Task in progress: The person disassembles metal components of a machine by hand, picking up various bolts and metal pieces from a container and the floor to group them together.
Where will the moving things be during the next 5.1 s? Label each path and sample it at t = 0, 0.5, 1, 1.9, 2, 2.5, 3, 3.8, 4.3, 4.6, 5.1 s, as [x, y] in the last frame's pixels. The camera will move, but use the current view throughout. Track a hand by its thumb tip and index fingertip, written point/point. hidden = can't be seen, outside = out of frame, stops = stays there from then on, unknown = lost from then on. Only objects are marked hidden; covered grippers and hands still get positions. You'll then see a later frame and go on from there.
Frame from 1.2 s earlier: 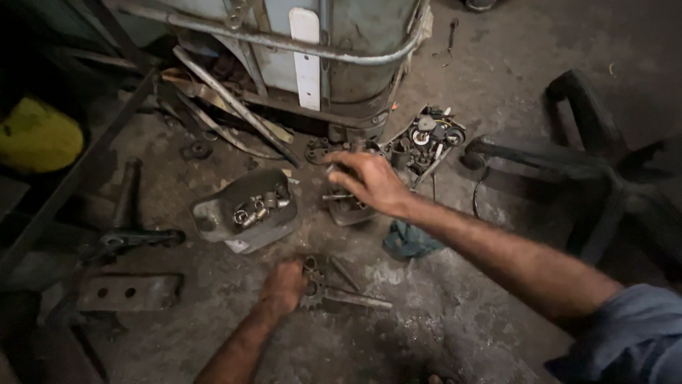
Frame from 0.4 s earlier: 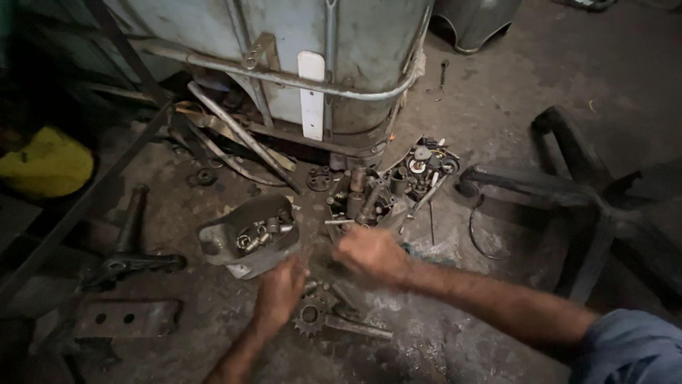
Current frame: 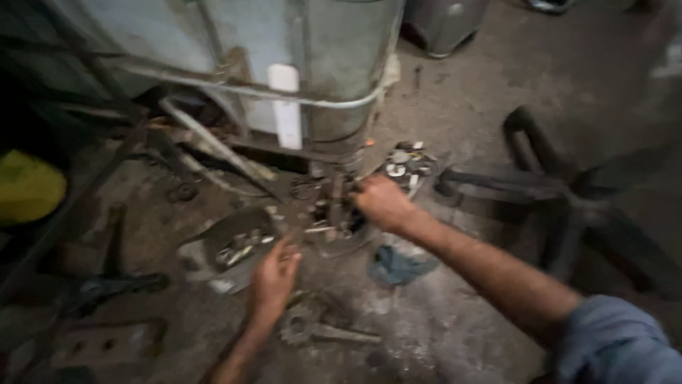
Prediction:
small dark metal bolt: hidden hidden hidden [295, 307] [296, 307] [286, 290] [275, 271] hidden hidden hidden hidden
left hand: [293, 256]/[284, 238] [319, 233]/[302, 206] [292, 274]/[284, 264] [299, 309]/[294, 301] [300, 310]/[294, 303] [295, 318]/[288, 319] [287, 259]/[290, 258] [293, 267]/[292, 262] [317, 213]/[304, 202] [314, 226]/[304, 215] [321, 215]/[304, 192]
right hand: [359, 204]/[352, 196] [364, 198]/[350, 180] [326, 262]/[324, 256] [324, 316]/[319, 294] [326, 312]/[319, 291] [332, 212]/[330, 187] [342, 210]/[336, 190] [334, 256]/[322, 241] [346, 197]/[339, 170] [347, 188]/[341, 172] [353, 182]/[356, 164]

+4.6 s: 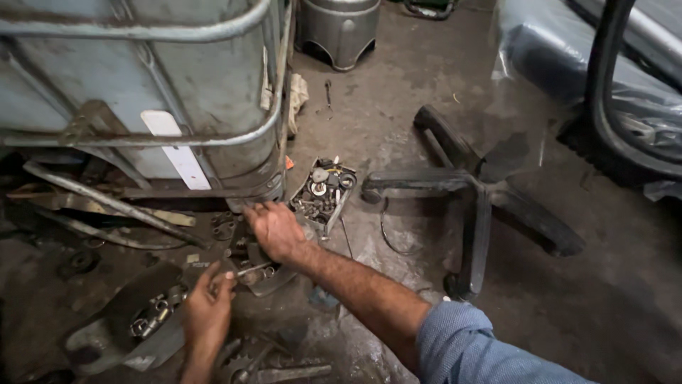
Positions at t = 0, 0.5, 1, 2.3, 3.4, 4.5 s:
short thick steel pin: [229, 350] [229, 350] [229, 350] hidden hidden [226, 264]
left hand: [231, 274]/[221, 263] [234, 261]/[212, 241] [240, 271]/[222, 245] [229, 332]/[228, 325] [229, 317]/[223, 315] [216, 280]/[205, 268]
right hand: [259, 226]/[250, 211] [260, 220]/[258, 202] [257, 220]/[260, 222] [272, 372]/[275, 366] [264, 314]/[254, 307] [232, 268]/[224, 252]

